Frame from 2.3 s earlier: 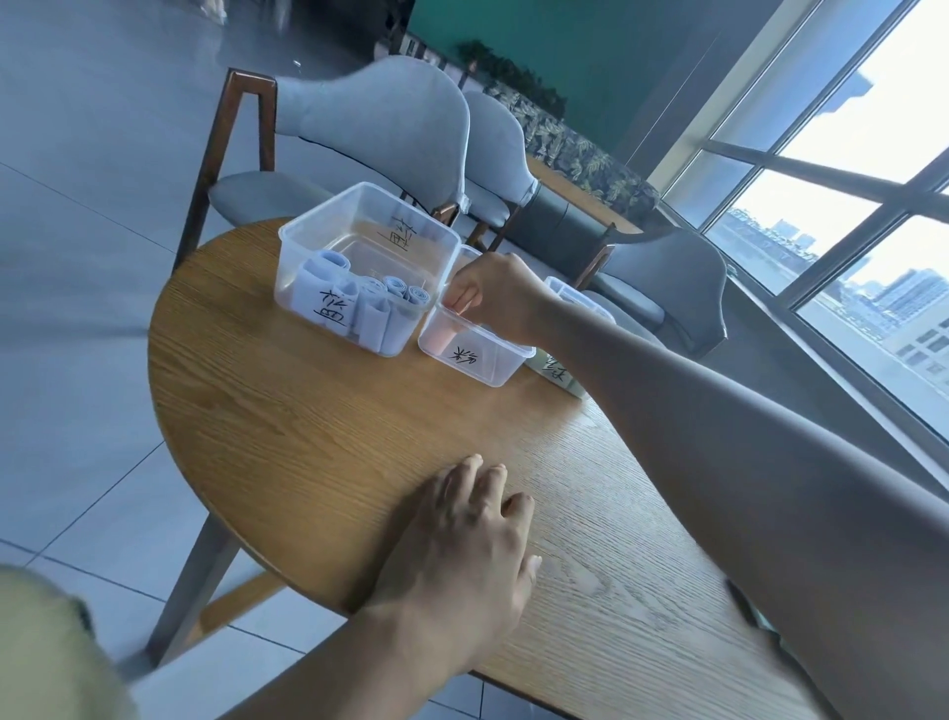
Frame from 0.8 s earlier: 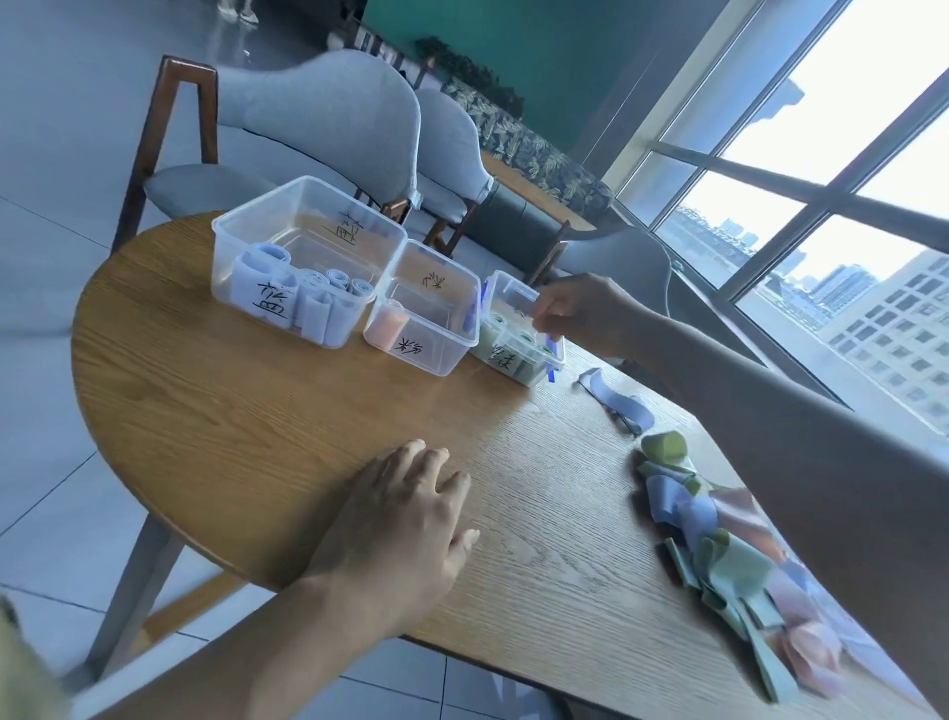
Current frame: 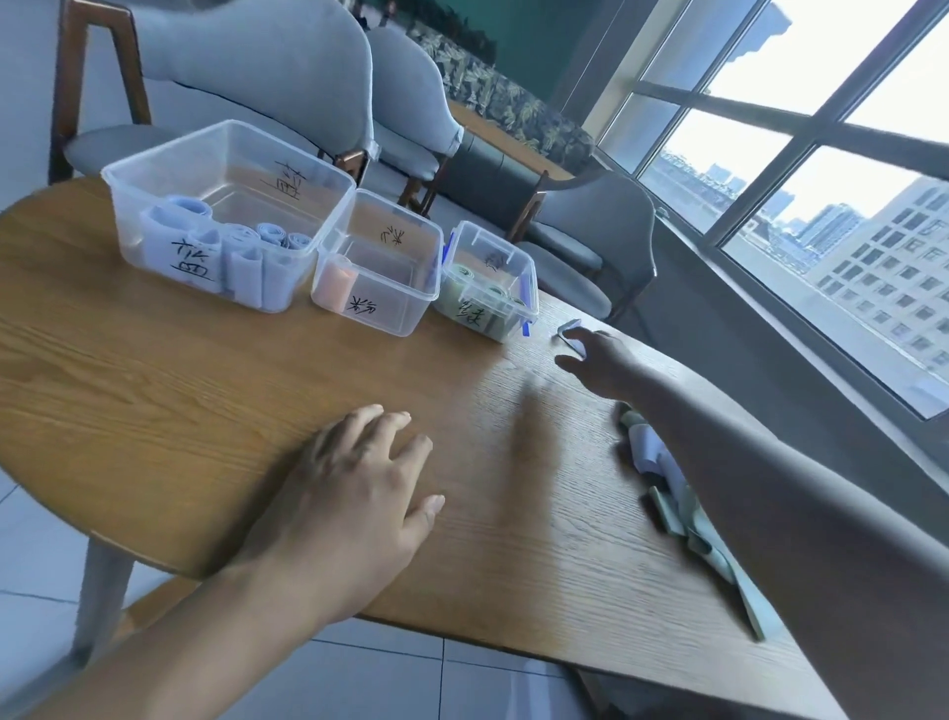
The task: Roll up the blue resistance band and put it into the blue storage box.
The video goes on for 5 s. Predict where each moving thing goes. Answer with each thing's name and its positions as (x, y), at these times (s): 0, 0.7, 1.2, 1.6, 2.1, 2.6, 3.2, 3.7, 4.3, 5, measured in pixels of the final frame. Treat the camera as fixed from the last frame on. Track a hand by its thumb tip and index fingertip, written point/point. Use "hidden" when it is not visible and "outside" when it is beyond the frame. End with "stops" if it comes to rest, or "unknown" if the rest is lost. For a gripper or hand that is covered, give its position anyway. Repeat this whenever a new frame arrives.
blue resistance band: (571, 336) (558, 330) (571, 310) (599, 338) (622, 414) (685, 514) (730, 616) (721, 606) (711, 598) (728, 606)
left hand: (428, 510)/(408, 474) (431, 500)/(408, 472) (431, 499)/(409, 470) (427, 506)/(408, 468) (439, 497)/(424, 446) (481, 529)/(486, 485) (524, 590)/(530, 562) (528, 587)/(525, 582) (532, 582)/(521, 580) (520, 570)/(532, 563)
right hand: (555, 358)/(564, 342) (549, 331)/(567, 336) (560, 335)/(568, 343) (551, 382)/(556, 371) (537, 494)/(539, 466) (550, 586)/(540, 537) (576, 639)/(567, 588) (567, 626)/(558, 596) (563, 591)/(554, 603) (562, 581)/(562, 572)

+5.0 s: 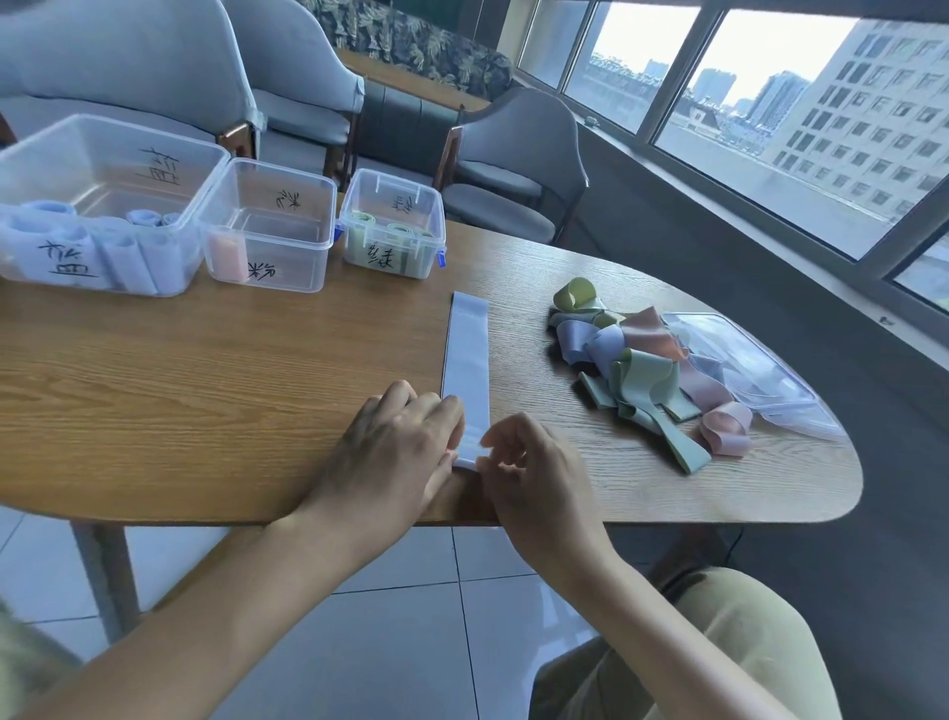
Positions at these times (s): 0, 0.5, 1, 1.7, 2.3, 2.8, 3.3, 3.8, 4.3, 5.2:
blue resistance band: (467, 380) (466, 377) (467, 374) (468, 369) (470, 363) (472, 356) (472, 351) (473, 344) (473, 335) (477, 374)
left hand: (448, 461)/(447, 448) (456, 463)/(447, 455) (460, 436)/(452, 433) (440, 457)/(449, 434) (445, 447)/(442, 407) (444, 447)/(425, 408) stops
right hand: (489, 461)/(483, 452) (482, 461)/(484, 466) (478, 449)/(477, 449) (490, 428)/(490, 435) (486, 439)/(480, 433) (476, 427)/(469, 408) (477, 415)/(475, 400) (479, 396)/(476, 387) (480, 378)/(469, 367) (493, 409)/(487, 396)

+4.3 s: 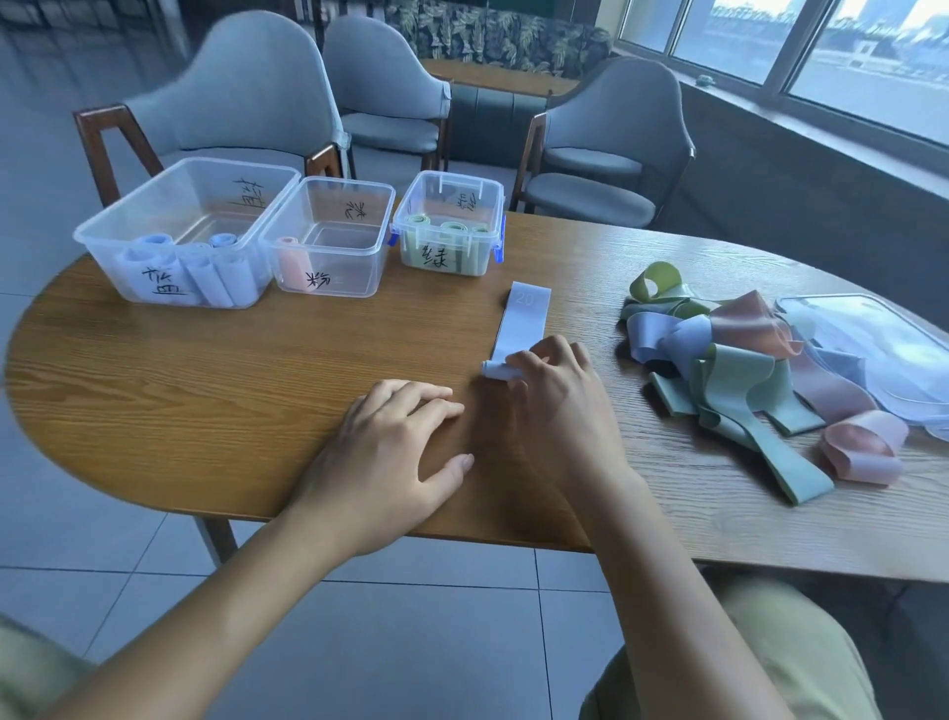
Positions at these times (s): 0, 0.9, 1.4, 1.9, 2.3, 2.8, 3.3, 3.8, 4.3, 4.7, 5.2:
blue resistance band: (517, 334) (515, 376) (526, 434) (530, 429) (529, 421) (533, 415) (535, 418) (537, 418) (540, 422) (539, 420) (536, 410)
left hand: (469, 454)/(461, 412) (468, 457)/(461, 411) (469, 458)/(461, 413) (470, 456)/(461, 412) (472, 459)/(477, 416) (478, 468)/(501, 415) (487, 462)/(488, 409) (501, 469)/(501, 415) (507, 470)/(513, 422) (517, 476)/(537, 448) (507, 455)/(523, 420)
right hand: (524, 380)/(514, 368) (533, 415)/(527, 401) (552, 479)/(547, 482) (549, 489)/(541, 464) (545, 488)/(535, 454) (549, 463)/(547, 415) (559, 471)/(555, 427) (556, 470)/(563, 422) (557, 477)/(554, 434) (555, 477)/(544, 450) (553, 472)/(545, 439)

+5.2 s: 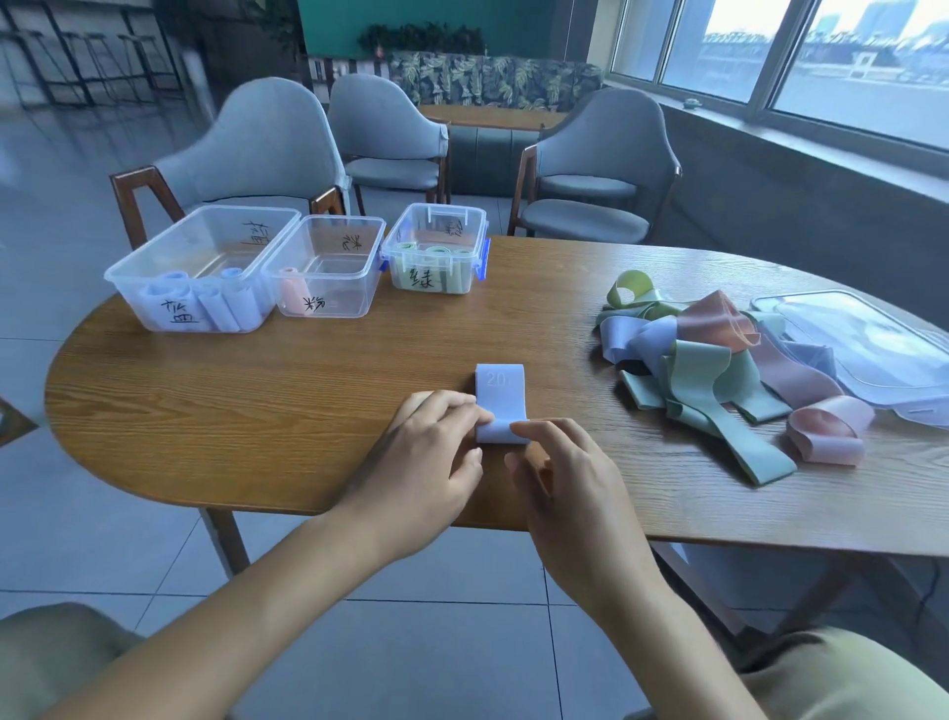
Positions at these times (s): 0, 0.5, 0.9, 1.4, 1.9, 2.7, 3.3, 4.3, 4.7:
blue resistance band: (501, 404) (505, 400) (506, 396) (505, 387) (503, 373) (500, 355) (519, 381) (444, 386) (362, 320)
left hand: (476, 446)/(492, 415) (483, 447)/(498, 420) (488, 438)/(496, 409) (487, 420)/(496, 386) (493, 393)/(497, 347) (499, 366)/(490, 345) (514, 389)/(513, 372) (301, 398)/(308, 362) (254, 403)/(270, 370)
right hand: (517, 459)/(511, 430) (514, 448)/(520, 398) (538, 452)/(545, 428) (531, 453)/(539, 429) (531, 452)/(540, 432) (534, 437)/(545, 412) (544, 406)/(563, 358) (471, 396)/(470, 388) (394, 327)/(398, 325)

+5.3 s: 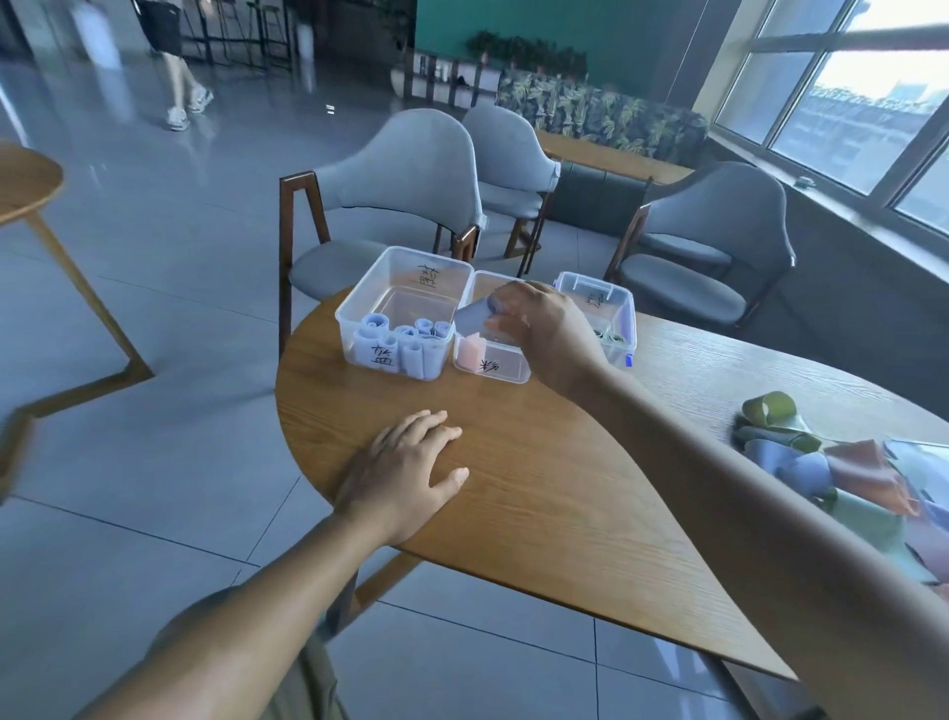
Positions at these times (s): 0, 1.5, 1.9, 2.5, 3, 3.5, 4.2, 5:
blue resistance band: (474, 316) (405, 314) stops
right hand: (496, 316)/(499, 312) (437, 310)/(404, 305) (425, 314)/(392, 304) (424, 304)/(396, 306) (427, 291)/(404, 297) (517, 304)/(503, 305) (717, 444)/(711, 430) (763, 438)/(748, 435)

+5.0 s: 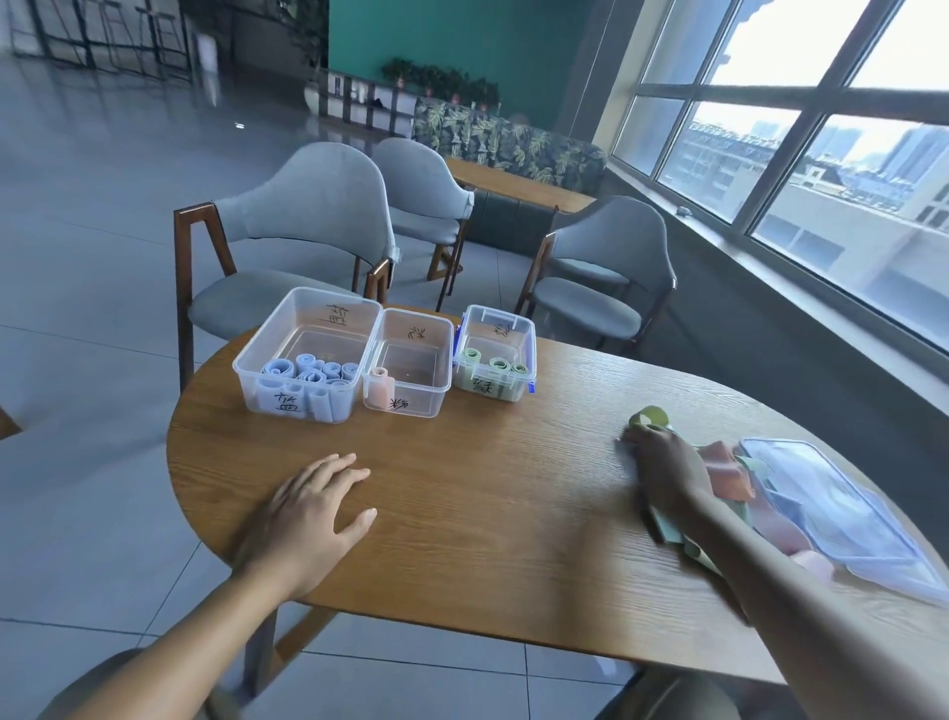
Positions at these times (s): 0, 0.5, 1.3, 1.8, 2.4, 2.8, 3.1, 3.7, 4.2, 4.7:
blue resistance band: hidden (572, 463) (539, 493) (538, 497) (530, 498) (523, 486) (514, 495) (504, 490) (503, 509) (507, 509)
left hand: (370, 510)/(368, 473) (372, 510)/(367, 476) (407, 499)/(394, 475) (497, 517)/(490, 487) (458, 518)/(467, 500) (435, 494)/(440, 490) (436, 531)/(441, 526) (500, 575)/(495, 580) (490, 596)/(474, 580) (491, 609)/(484, 603)
right hand: (638, 452)/(627, 450) (577, 438)/(564, 433) (506, 506)/(503, 490) (606, 501)/(601, 484) (617, 481)/(611, 475) (625, 459)/(614, 451) (605, 432)/(589, 422) (549, 391)/(522, 376) (541, 437)/(530, 431) (530, 575)/(529, 576)

